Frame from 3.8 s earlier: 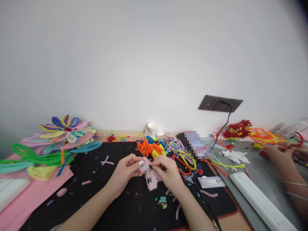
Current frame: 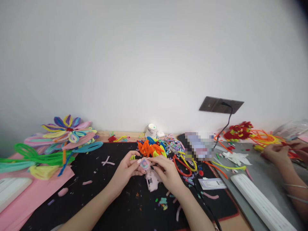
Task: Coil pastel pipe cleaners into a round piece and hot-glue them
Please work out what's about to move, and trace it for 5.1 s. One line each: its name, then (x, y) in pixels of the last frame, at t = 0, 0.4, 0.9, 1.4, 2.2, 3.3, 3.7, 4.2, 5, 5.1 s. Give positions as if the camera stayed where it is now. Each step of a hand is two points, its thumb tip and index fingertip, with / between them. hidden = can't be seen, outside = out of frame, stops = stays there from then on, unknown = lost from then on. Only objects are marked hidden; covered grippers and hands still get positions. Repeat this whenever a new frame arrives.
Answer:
round pastel pipe cleaner coil: (144, 164) (145, 165) (145, 166) (145, 165) (146, 168) (144, 167) (143, 166) (143, 165) (138, 156) (138, 156)
left hand: (144, 159)/(141, 157) (146, 162)/(144, 158) (146, 163)/(146, 160) (147, 164)/(144, 160) (149, 168)/(146, 163) (147, 165)/(144, 162) (146, 163)/(143, 161) (145, 163)/(143, 160) (140, 155)/(134, 151) (139, 155)/(134, 150)
right hand: (155, 165)/(146, 161) (155, 166)/(146, 162) (155, 167)/(148, 162) (156, 164)/(150, 165) (155, 164)/(151, 166) (152, 169)/(148, 169) (153, 168)/(146, 166) (152, 169)/(144, 168) (165, 182)/(155, 171) (166, 180)/(156, 170)

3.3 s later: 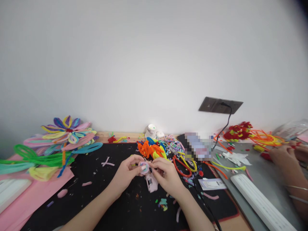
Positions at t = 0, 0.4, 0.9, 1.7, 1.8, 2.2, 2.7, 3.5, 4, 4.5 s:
round pastel pipe cleaner coil: (144, 167) (143, 166) (143, 165) (138, 157) (137, 156) (140, 158) (141, 160) stops
pink hot glue gun: (152, 182) (152, 182) (152, 182) (152, 178) (153, 175) (165, 158) stops
left hand: (147, 166)/(144, 163) (146, 164)/(143, 161) (145, 163)/(143, 161) (139, 155)/(134, 152) (139, 155)/(134, 151) (142, 158)/(139, 152) (143, 159)/(141, 154) stops
right hand: (152, 169)/(147, 170) (152, 169)/(145, 166) (152, 170)/(144, 169) (165, 183)/(155, 172) (166, 181)/(156, 170) (162, 166)/(157, 159) (161, 166)/(157, 161) (162, 166)/(160, 164) (162, 167)/(163, 167) (162, 167)/(161, 166)

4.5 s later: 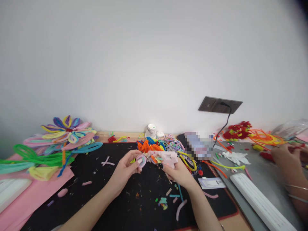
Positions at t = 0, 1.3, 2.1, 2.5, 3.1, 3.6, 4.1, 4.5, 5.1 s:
round pastel pipe cleaner coil: (141, 160) (140, 160) (140, 160) (140, 161) (139, 159) (135, 156) stops
pink hot glue gun: (166, 158) (165, 158) (165, 158) (165, 159) (165, 159) (152, 175) (150, 178) stops
left hand: (144, 159)/(142, 155) (142, 157)/(140, 154) (143, 158)/(141, 155) (142, 158)/(141, 157) (141, 156)/(140, 155) (137, 154)/(136, 152) (136, 153)/(135, 151) unknown
right hand: (162, 167)/(161, 166) (162, 168)/(164, 168) (161, 167)/(162, 167) (161, 167)/(161, 167) (162, 168)/(159, 165) (157, 185)/(156, 174) (160, 175)/(159, 168) unknown

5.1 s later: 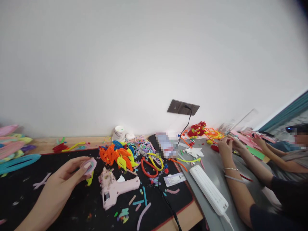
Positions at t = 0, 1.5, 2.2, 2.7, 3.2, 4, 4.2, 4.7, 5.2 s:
round pastel pipe cleaner coil: (90, 166) (89, 166) (89, 166) (94, 170) (97, 174) (98, 175) (98, 175) (98, 175) (95, 172)
pink hot glue gun: (114, 189) (114, 189) (114, 187) (133, 163) (132, 164) (133, 165) stops
left hand: (93, 163)/(90, 159) (93, 163)/(90, 159) (91, 162)/(91, 160) (97, 166)/(98, 164) (99, 169)/(99, 167) (100, 171)/(101, 169) (99, 171)/(100, 169) (100, 171)/(100, 169) (97, 168)/(98, 166)
right hand: (220, 132)/(224, 128) (207, 136)/(208, 133) (132, 192)/(121, 177) (126, 173)/(122, 166) (123, 173)/(122, 171) (124, 175)/(126, 171) (124, 175)/(125, 171) (126, 175)/(129, 174) (126, 178)/(126, 174)

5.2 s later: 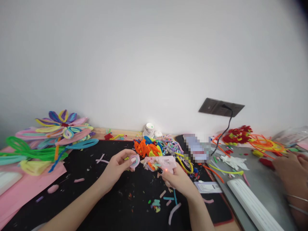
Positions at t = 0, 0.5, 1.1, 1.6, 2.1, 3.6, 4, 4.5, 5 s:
right hand: (159, 172)/(159, 169) (158, 173)/(156, 168) (158, 172)/(157, 168) (159, 169)/(160, 168) (158, 172)/(158, 170) (157, 173)/(159, 172) (156, 173)/(153, 169) (155, 175)/(153, 173) (156, 172)/(158, 173)

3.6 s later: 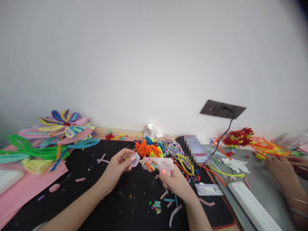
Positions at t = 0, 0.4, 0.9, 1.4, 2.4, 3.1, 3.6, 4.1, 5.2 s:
pink hot glue gun: (161, 165) (160, 166) (158, 168) (161, 165) (159, 167) (161, 164) (164, 162) (154, 174) (151, 185)
right hand: (158, 174)/(159, 173) (156, 174)/(154, 170) (155, 176)/(153, 174) (157, 173)/(159, 174) (155, 175)/(154, 173) (158, 173)/(161, 174) (160, 169)/(164, 171) (158, 184)/(155, 177) (172, 149)/(168, 147)

